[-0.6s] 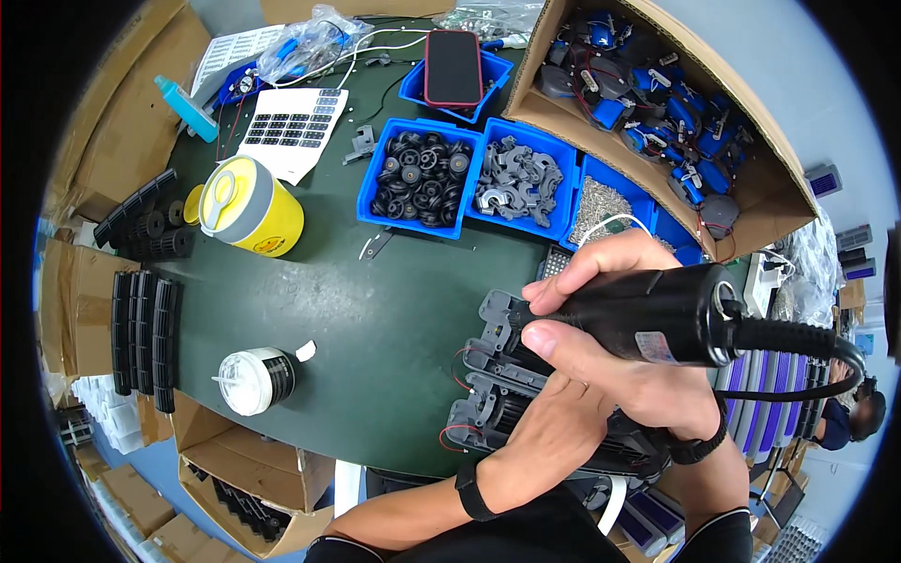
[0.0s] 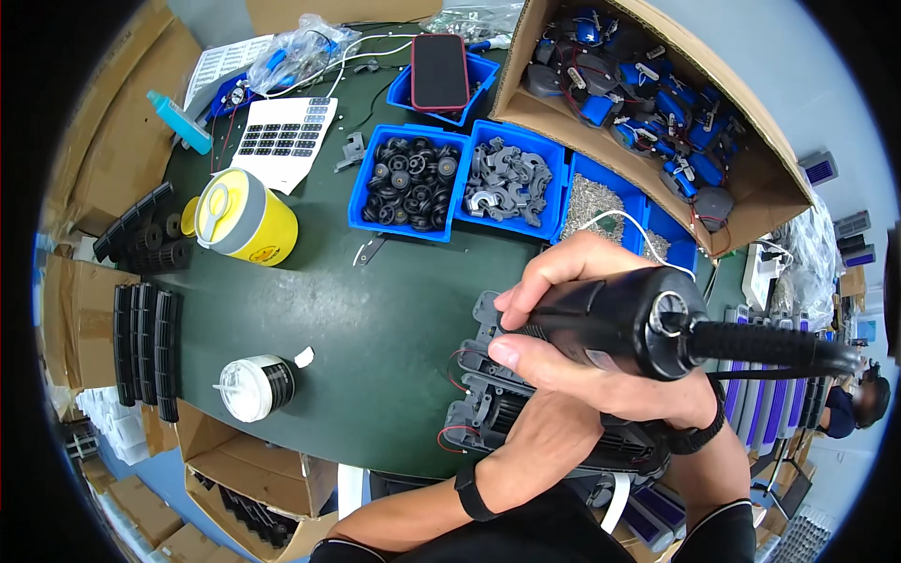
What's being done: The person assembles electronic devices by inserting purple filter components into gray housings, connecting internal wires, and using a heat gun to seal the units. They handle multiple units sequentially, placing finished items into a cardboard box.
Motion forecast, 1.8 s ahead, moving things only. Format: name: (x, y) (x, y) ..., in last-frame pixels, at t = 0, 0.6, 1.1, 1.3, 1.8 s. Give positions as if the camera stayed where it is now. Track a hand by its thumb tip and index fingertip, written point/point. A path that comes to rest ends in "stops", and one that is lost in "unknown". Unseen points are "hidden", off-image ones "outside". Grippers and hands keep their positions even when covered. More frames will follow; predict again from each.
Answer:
black corded electric screwdriver: (608, 322) (661, 269) (643, 240) (643, 241) (696, 274)
right hand: (506, 361)/(522, 312) (548, 304)/(576, 250) (566, 254)/(590, 221) (567, 256)/(589, 224) (603, 285)/(635, 235)

